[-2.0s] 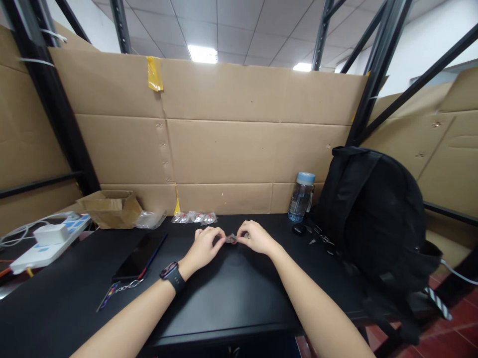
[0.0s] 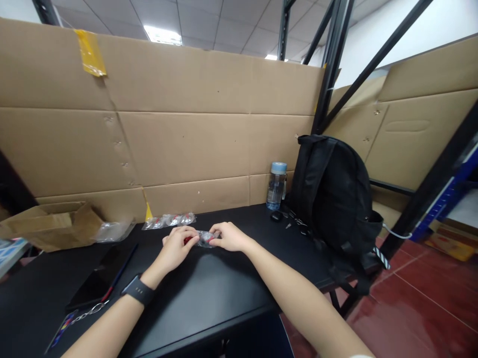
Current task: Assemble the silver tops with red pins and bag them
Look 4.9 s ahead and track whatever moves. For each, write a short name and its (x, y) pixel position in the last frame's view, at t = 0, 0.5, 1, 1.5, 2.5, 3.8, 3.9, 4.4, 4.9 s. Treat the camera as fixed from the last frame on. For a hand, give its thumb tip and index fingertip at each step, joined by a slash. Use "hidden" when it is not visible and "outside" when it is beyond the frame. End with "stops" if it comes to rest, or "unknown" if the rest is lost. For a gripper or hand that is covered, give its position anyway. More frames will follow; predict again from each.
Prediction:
clear plastic bag of silver tops: (205, 239) (204, 236) (203, 238) (212, 220) (203, 217) stops
silver top disc: hidden hidden hidden (231, 233) (230, 231) (226, 226) (224, 226) (207, 230) (202, 231)
red pin: hidden hidden hidden hidden hidden (207, 242) (205, 240) (201, 235) (200, 233)
right hand: (211, 245)/(209, 238) (212, 238)/(210, 230) (211, 240)/(211, 231) (223, 220)/(220, 211) (231, 234)/(226, 223) (225, 234)/(221, 227) (224, 233)/(219, 225) (208, 240)/(205, 226) (202, 243)/(202, 226)

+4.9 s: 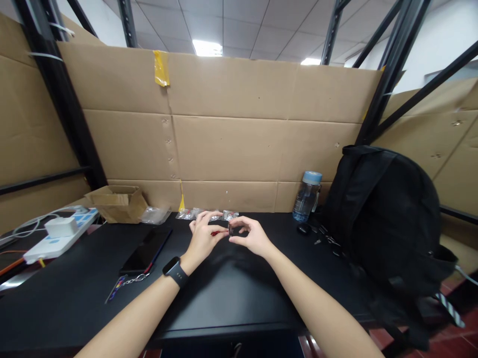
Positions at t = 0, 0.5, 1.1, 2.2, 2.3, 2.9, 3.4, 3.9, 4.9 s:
silver top disc: (231, 230) (229, 231) (229, 230) (229, 231) (229, 231) (230, 243) (240, 252) stops
red pin: (227, 231) (227, 231) (227, 230) (229, 232) (228, 232) (233, 241) (241, 248) stops
left hand: (226, 231)/(228, 232) (225, 231)/(228, 234) (225, 230)/(227, 232) (226, 231)/(227, 233) (226, 232)/(227, 233) (230, 247)/(232, 237) (209, 239)/(211, 234) (214, 235)/(212, 236) (221, 242)/(219, 245)
right hand: (230, 241)/(231, 224) (228, 241)/(230, 225) (228, 242)/(230, 225) (230, 235)/(231, 236) (230, 235)/(232, 237) (236, 240)/(236, 242) (252, 239)/(249, 229) (254, 243)/(249, 233) (256, 243)/(251, 234)

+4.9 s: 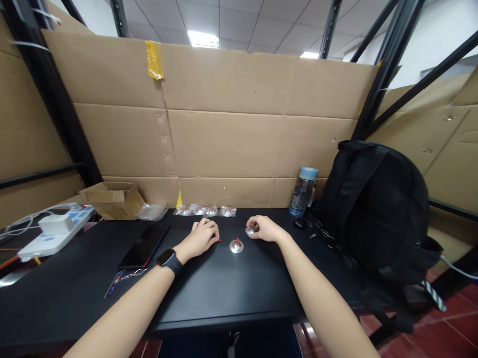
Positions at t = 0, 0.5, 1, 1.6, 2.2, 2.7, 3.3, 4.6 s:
silver top disc: (251, 230) (247, 226) (231, 222) (225, 224) (226, 223) (229, 226) (226, 233) (221, 247)
red pin: (220, 240) (223, 229) (223, 226) (223, 224) (225, 224) (228, 226) (229, 232) (221, 243)
left hand: (218, 237)/(217, 240) (222, 230)/(222, 229) (223, 226)/(223, 227) (221, 222)/(223, 223) (222, 223)/(223, 224) (224, 226)/(226, 227) (225, 242)/(228, 230) (223, 242)/(222, 245)
right hand: (252, 238)/(248, 228) (248, 234)/(243, 222) (232, 231)/(231, 215) (224, 233)/(229, 220) (225, 231)/(229, 226) (230, 228)/(230, 230) (234, 233)/(233, 234) (240, 246)/(233, 243)

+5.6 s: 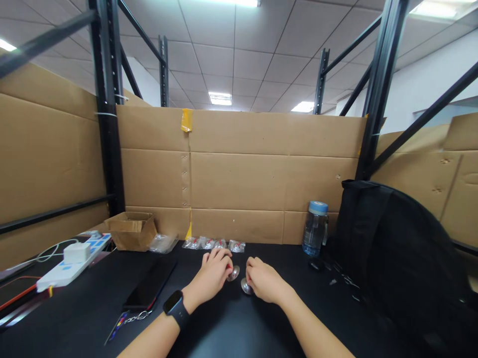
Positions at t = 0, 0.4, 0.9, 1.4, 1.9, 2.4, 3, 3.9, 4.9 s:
silver top disc: (246, 285) (244, 252) (238, 263) (237, 264) (238, 262) (241, 258) (255, 248) (257, 287) hidden
silver top disc: (234, 272) (233, 256) (236, 263) (236, 264) (236, 262) (239, 258) (254, 248) (255, 288) hidden
red pin: (230, 271) (230, 256) (234, 263) (233, 265) (231, 264) (234, 261) (250, 248) hidden hidden
small clear plastic bag: hidden hidden hidden hidden (168, 242) (171, 241) (245, 279) (244, 279) (244, 290)
left hand: (229, 269)/(231, 272) (231, 255)/(232, 261) (234, 260)/(233, 264) (229, 258)/(229, 257) (174, 246)/(171, 240) (168, 235)/(164, 228) (245, 295)/(255, 287) (239, 309)/(252, 303) (231, 311)/(247, 309)
right hand: (250, 279)/(248, 283) (250, 250)/(247, 255) (240, 258)/(241, 259) (239, 259)/(234, 254) (236, 267)/(235, 253) (239, 265)/(238, 250) (254, 250)/(253, 238) (261, 302)/(261, 289) (245, 280)/(249, 269)

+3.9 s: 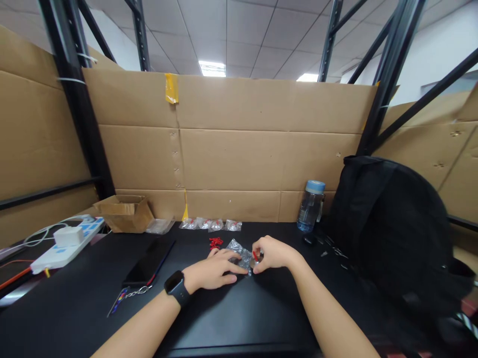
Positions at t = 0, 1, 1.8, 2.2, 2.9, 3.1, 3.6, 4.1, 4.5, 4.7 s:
small clear plastic bag: (240, 254) (241, 263) (239, 252) (237, 249) (237, 255) (238, 257) (237, 254) (233, 236) (219, 221) (221, 222)
left hand: (236, 280)/(249, 274) (229, 281)/(244, 279) (231, 252)/(230, 253) (230, 247)/(230, 249) (227, 254)/(234, 249) (230, 255)/(237, 258) (235, 259)/(235, 256) (227, 238)/(227, 241) (218, 223)/(215, 225) (220, 224)/(217, 223)
right hand: (257, 273)/(257, 262) (242, 255)/(246, 245) (249, 255)/(249, 253) (245, 251)/(245, 252) (251, 256)/(241, 256) (248, 253)/(242, 256) (245, 255)/(240, 257) (244, 242)/(241, 228) (259, 241)/(255, 234) (258, 245)/(256, 238)

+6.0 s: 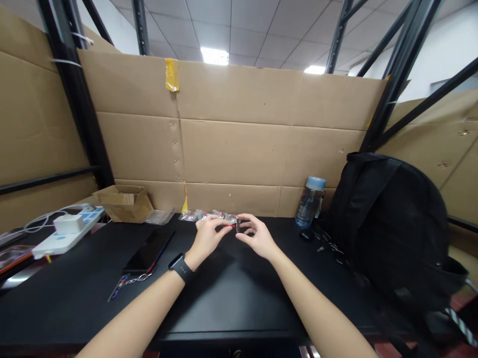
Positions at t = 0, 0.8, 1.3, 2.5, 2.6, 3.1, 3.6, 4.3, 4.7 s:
silver top disc: (238, 226) (234, 228) (233, 229) (239, 263) stops
red pin: (233, 227) (231, 229) (233, 230) (241, 260) stops
silver top disc: hidden hidden hidden (256, 239) (256, 239) (256, 240) (237, 230) stops
left hand: (230, 227)/(232, 226) (231, 228)/(232, 229) (230, 229)/(232, 229) (218, 236)/(218, 239) (219, 234)/(220, 236) (227, 235)/(227, 235) (231, 233)/(231, 234) stops
right hand: (238, 236)/(238, 218) (233, 239)/(235, 221) (238, 230)/(239, 233) (257, 247)/(252, 237) (257, 246)/(252, 237) (257, 247)/(253, 239) (237, 239)/(236, 225) (232, 241)/(236, 230) (237, 233)/(238, 235)

